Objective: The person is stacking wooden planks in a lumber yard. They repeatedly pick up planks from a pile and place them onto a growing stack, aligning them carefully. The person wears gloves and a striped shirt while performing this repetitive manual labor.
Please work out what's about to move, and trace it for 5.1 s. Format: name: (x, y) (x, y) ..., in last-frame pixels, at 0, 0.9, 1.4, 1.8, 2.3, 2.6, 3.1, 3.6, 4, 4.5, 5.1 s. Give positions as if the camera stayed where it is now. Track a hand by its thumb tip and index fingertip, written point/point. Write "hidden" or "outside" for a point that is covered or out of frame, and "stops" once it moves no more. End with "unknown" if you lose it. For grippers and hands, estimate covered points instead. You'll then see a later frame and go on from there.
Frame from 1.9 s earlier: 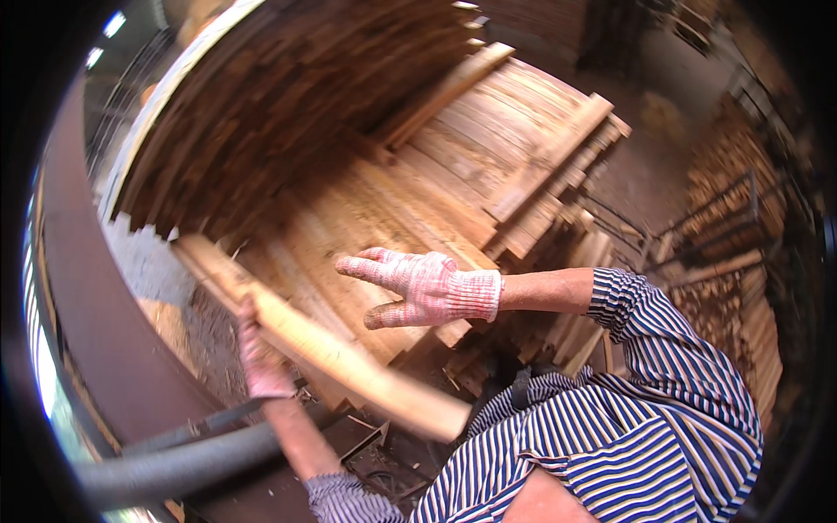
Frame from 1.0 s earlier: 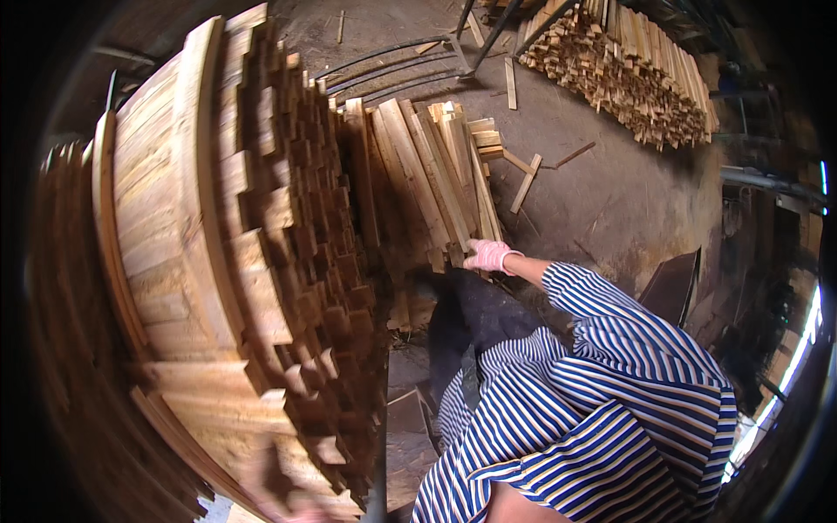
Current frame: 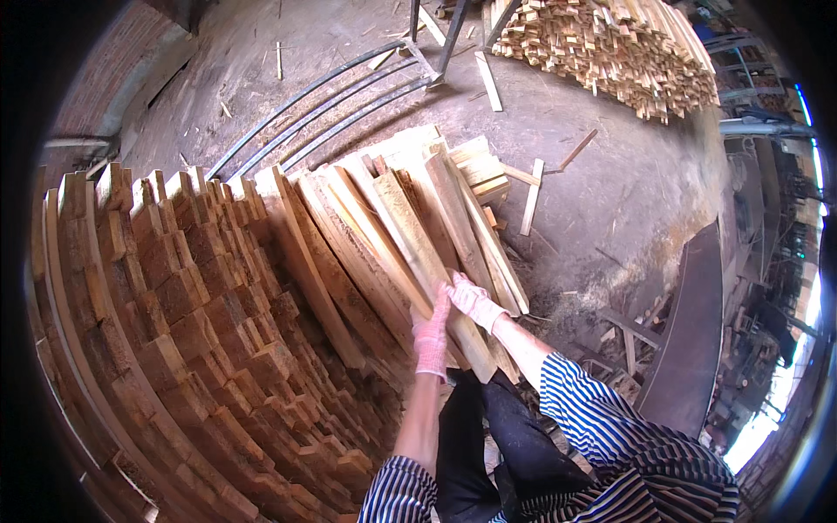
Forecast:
small bundle of wooden planks: (425, 268) (465, 396) hidden hidden hidden outside hidden hidden hidden hidden hidden
left hand: (439, 298)/(423, 293) (446, 371)/(467, 361) unknown
right hand: (432, 283)/(449, 269) (451, 342)/(443, 357) outside/(190, 491) unknown

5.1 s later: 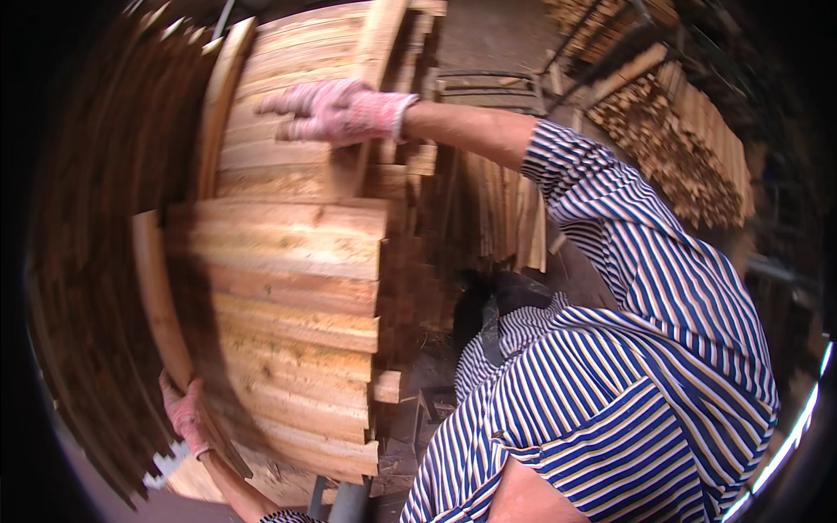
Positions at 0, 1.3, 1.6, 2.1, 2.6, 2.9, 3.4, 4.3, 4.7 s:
long wooden plank: (170, 346) hidden hidden hidden hidden hidden (189, 339) stops
thick bundle of wooden planks: hidden (477, 198) (486, 195) (493, 191) (503, 241) (495, 250) (509, 141) (285, 319) (280, 312)
left hand: (197, 379)/(174, 363) (464, 251)/(476, 256) (464, 250)/(478, 260) (485, 226)/(488, 229) (481, 247)/(495, 260) (478, 217)/(493, 225) (524, 200)/(497, 165) (252, 370)/(252, 319) (247, 354)/(252, 297)
right hand: (275, 141)/(262, 109) (491, 226)/(511, 227) (496, 225)/(513, 227) (509, 222)/(511, 217) (517, 255)/(508, 264) (497, 226)/(491, 234) (549, 191)/(535, 143) (256, 156)/(243, 116) (228, 220)/(216, 195)

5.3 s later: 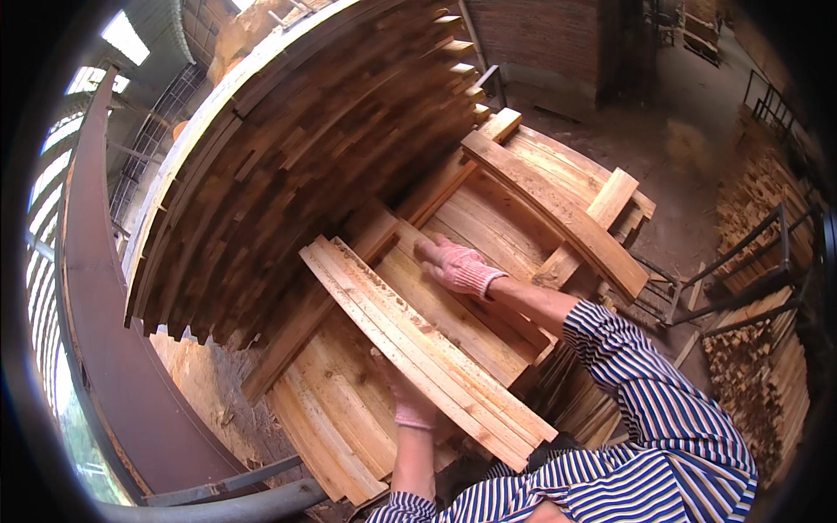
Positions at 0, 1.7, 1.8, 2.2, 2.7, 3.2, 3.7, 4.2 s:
thick bundle of wooden planks: (418, 350) (463, 297) (467, 296) (469, 299) (470, 304) (471, 281) (524, 222) (535, 220)
left hand: (370, 355)/(402, 322) (425, 310)/(441, 290) (422, 305)/(443, 287) (443, 298)/(443, 273) (447, 271)/(459, 251) (480, 275)/(455, 252) (528, 303)/(482, 247) (307, 335)/(289, 301)
right hand: (423, 268)/(418, 248) (458, 295)/(444, 233) (463, 293)/(450, 230) (470, 223)/(469, 216) (480, 223)/(494, 186) (450, 253)/(460, 211) (508, 183)/(501, 172) (514, 181)/(506, 165)

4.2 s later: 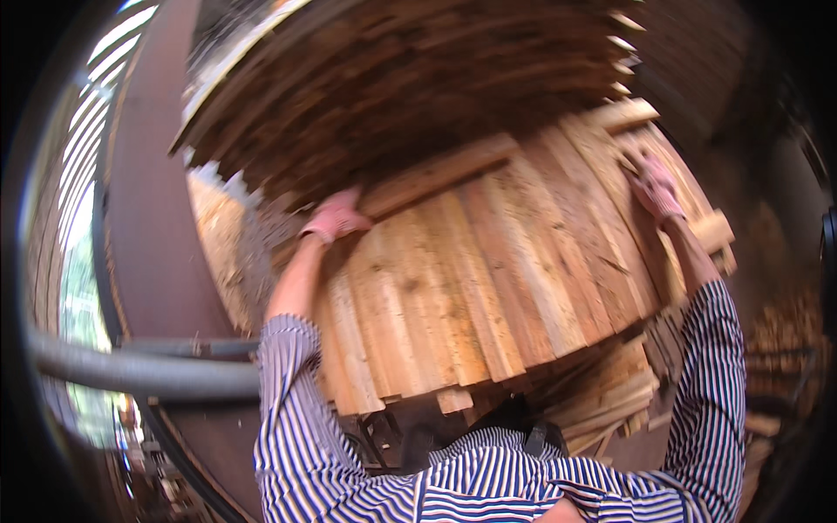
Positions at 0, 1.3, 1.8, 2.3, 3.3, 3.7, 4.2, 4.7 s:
long wooden plank: (392, 195) hidden hidden hidden (411, 182) stops
bundle of wooden planks: hidden (588, 352) (582, 352) (598, 407) (665, 410) (704, 321) (567, 263) (618, 234)
left hand: (364, 228)/(357, 189) (538, 362)/(516, 367) (537, 374)/(522, 375) (584, 414)/(578, 422) (657, 415)/(658, 420) (685, 347)/(690, 343) (548, 237)/(553, 223) (600, 213)/(613, 210)
right hand: (625, 172)/(622, 153) (578, 377)/(592, 380) (574, 355)/(596, 366) (611, 401)/(603, 394) (641, 447)/(666, 435) (692, 398)/(736, 358) (639, 215)/(636, 174) (642, 278)/(643, 214)

